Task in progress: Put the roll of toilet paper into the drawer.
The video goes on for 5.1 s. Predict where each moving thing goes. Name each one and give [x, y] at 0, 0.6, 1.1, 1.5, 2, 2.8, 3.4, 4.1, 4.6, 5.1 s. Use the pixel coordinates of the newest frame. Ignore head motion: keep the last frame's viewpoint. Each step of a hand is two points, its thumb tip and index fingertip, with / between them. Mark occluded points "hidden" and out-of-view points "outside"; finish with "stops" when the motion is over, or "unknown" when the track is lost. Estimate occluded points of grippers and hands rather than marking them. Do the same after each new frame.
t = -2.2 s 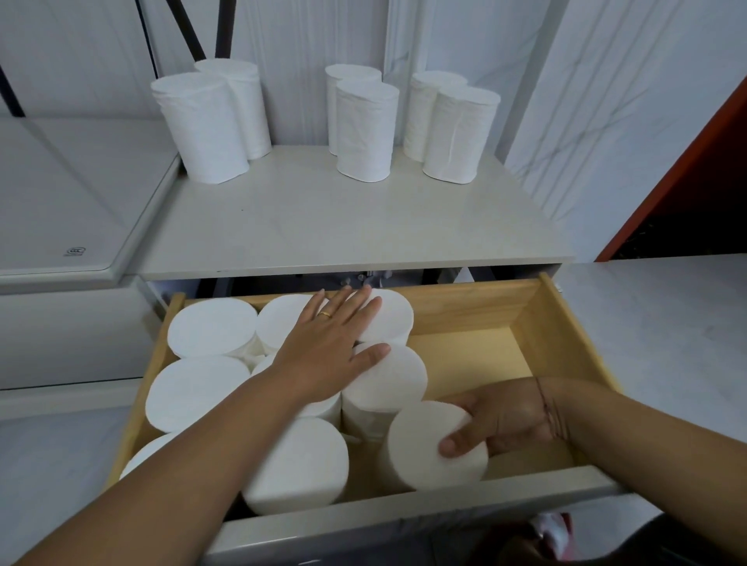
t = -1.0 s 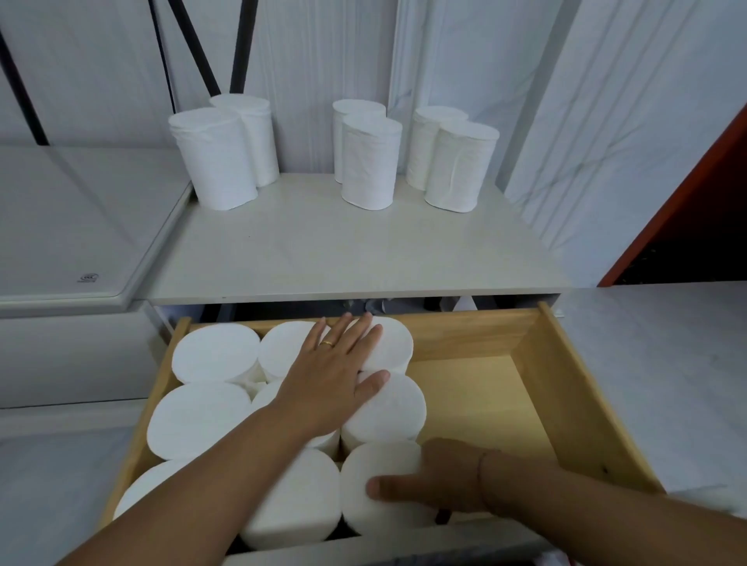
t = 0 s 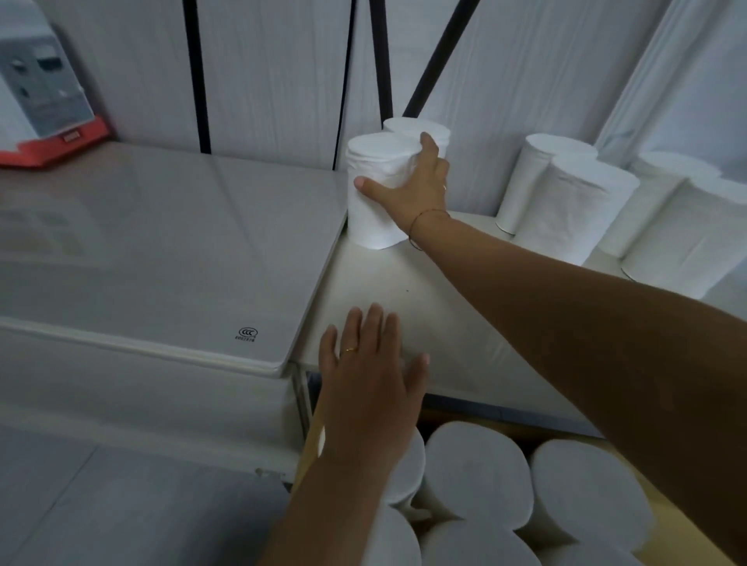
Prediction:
white toilet paper roll: [381, 190] [395, 213] [701, 377] outside [685, 536] [703, 531] [707, 524] stops
white toilet paper roll: [572, 210] [572, 210] [572, 210] [572, 210] [572, 210] [572, 210] [573, 217] [746, 359] outside outside
left hand: [422, 347]/[392, 304] [419, 348]/[392, 307] outside/[653, 323] outside [705, 510]/[632, 437] [684, 508]/[656, 449] [641, 448]/[587, 368] [657, 455]/[586, 367] outside outside/[721, 511]
right hand: [354, 177]/[422, 133] [369, 193]/[432, 149] [636, 365]/[715, 279] outside [714, 511]/[721, 480] [732, 465]/outside [563, 225]/[600, 208] [733, 398]/[699, 315] outside outside

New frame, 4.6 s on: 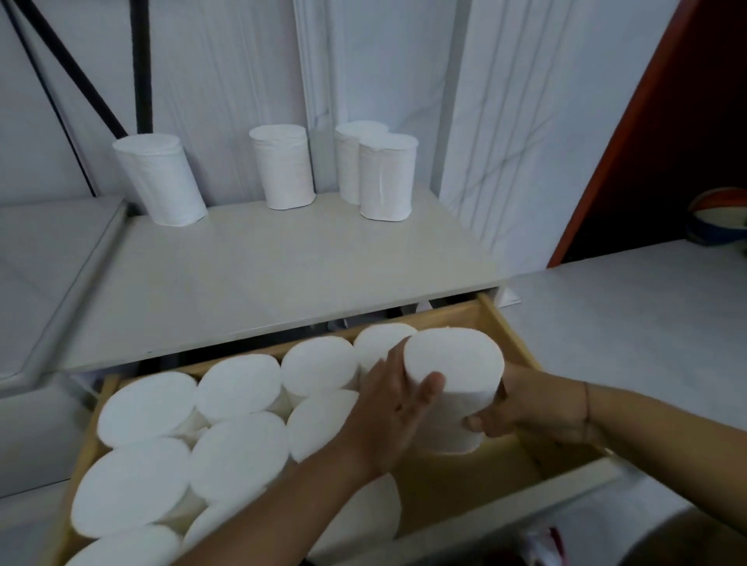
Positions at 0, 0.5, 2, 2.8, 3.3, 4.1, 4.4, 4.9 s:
white toilet paper roll: [452, 385] [422, 421] [423, 413] stops
white toilet paper roll: [388, 176] [388, 176] [386, 177] [483, 285] [523, 403] [455, 480] [441, 485] [442, 471]
left hand: [447, 379]/[431, 333] [411, 391]/[393, 342] [380, 318]/[356, 281] [451, 271]/[441, 246] [539, 372]/[488, 342] [454, 461]/[418, 372] [435, 457]/[416, 377] [373, 329]/[350, 278]
right hand: [460, 427]/[434, 354] [419, 394]/[427, 399] [371, 176]/[399, 164] [492, 304]/[466, 258] [519, 335]/[491, 341] [471, 474]/[467, 476] [452, 478]/[452, 477] [397, 232]/[408, 229]

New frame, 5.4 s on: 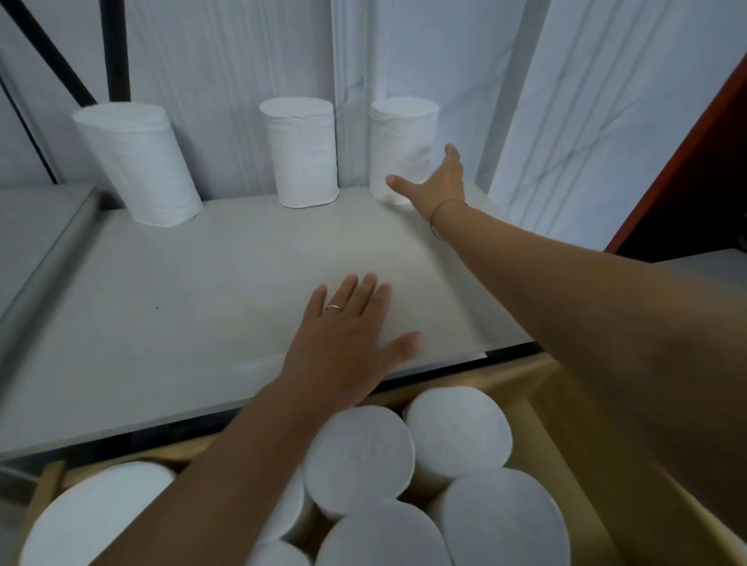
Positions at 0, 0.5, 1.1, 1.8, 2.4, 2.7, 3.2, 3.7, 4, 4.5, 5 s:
white toilet paper roll: [402, 148] [403, 148] [476, 229] [599, 409] [542, 418] [542, 421] [532, 410] stops
white toilet paper roll: [301, 152] [301, 152] [301, 152] [301, 152] [301, 152] [301, 152] [301, 152] [301, 152] [304, 150] [304, 156] [408, 308]
left hand: [416, 333]/[386, 272] [414, 330]/[387, 270] [414, 311]/[378, 261] [600, 364]/[556, 327] [518, 386]/[502, 341] [520, 409]/[502, 353] [291, 391]/[281, 322] [277, 338]/[264, 284] [276, 337]/[265, 284] [274, 336]/[264, 283] [258, 299]/[256, 264]
right hand: [388, 175]/[450, 146] [374, 152]/[431, 133] [441, 250]/[506, 204] [636, 364]/[606, 335] [543, 402]/[547, 372] [541, 402]/[550, 377] [389, 282]/[412, 237] [277, 178]/[343, 148] [274, 169]/[347, 136] [272, 178]/[336, 149] [351, 362]/[429, 260]

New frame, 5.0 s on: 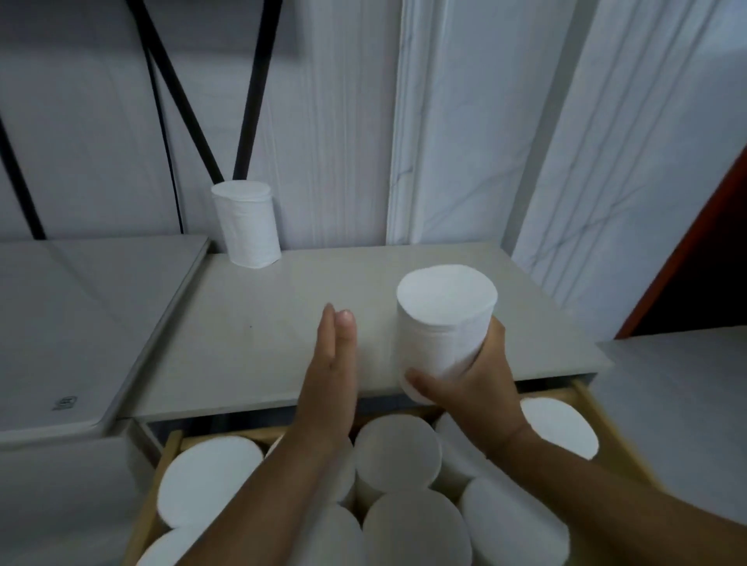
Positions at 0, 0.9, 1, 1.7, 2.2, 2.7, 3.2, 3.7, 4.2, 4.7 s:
white toilet paper roll: [442, 330] [632, 485] [626, 486] [589, 500] [598, 491] stops
white toilet paper roll: [247, 224] [247, 224] [247, 224] [247, 224] [247, 224] [247, 224] [246, 224] [261, 251] [472, 367] [736, 564]
left hand: [350, 314]/[336, 296] [615, 421]/[590, 402] [598, 421]/[573, 386] [563, 462]/[553, 410] [370, 386]/[362, 339] [276, 332]/[258, 304] [278, 339]/[258, 303] [280, 340]/[260, 308] [406, 323]/[400, 301] [671, 430]/[626, 419]
right hand: [398, 370]/[458, 300] [635, 425]/[641, 405] [631, 429]/[633, 411] [582, 469]/[583, 434] [433, 371]/[439, 342] [251, 252]/[290, 228] [231, 234]/[272, 210] [248, 267]/[281, 235] [465, 407]/[467, 321] [743, 417]/[677, 438]

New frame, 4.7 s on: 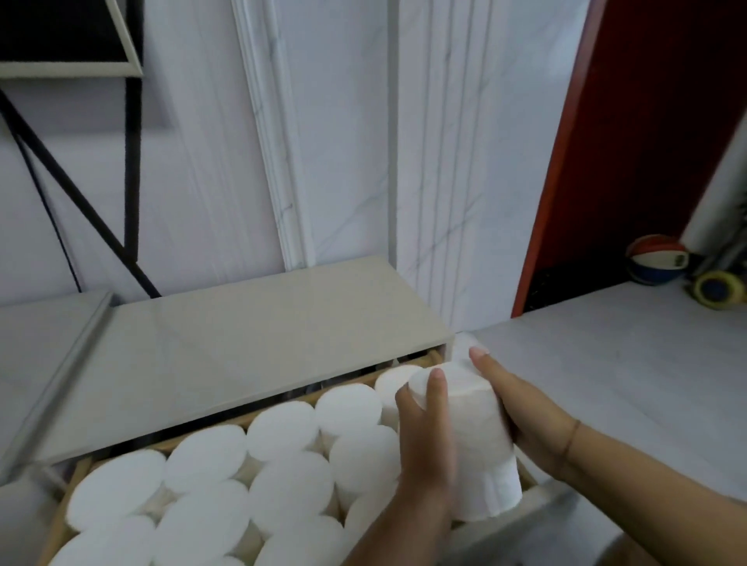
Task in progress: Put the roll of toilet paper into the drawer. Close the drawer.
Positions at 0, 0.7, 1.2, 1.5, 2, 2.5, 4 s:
white toilet paper roll: [469, 441] [470, 451] [483, 488] [468, 482] [473, 492] [473, 492] hidden
wooden drawer with pale front: [292, 484] [292, 484] [292, 484] [292, 484] [302, 503] [323, 517] [308, 422]
left hand: [434, 367]/[426, 368] [441, 405]/[430, 386] [472, 460]/[464, 433] [465, 471]/[456, 434] [407, 524]/[390, 466] outside/[263, 558] [224, 425]/[221, 374]
right hand: [466, 347]/[440, 371] [472, 392]/[447, 384] [472, 475]/[448, 453] [457, 472]/[448, 443] [409, 526]/[411, 462] outside/[319, 526] [295, 417]/[296, 364]

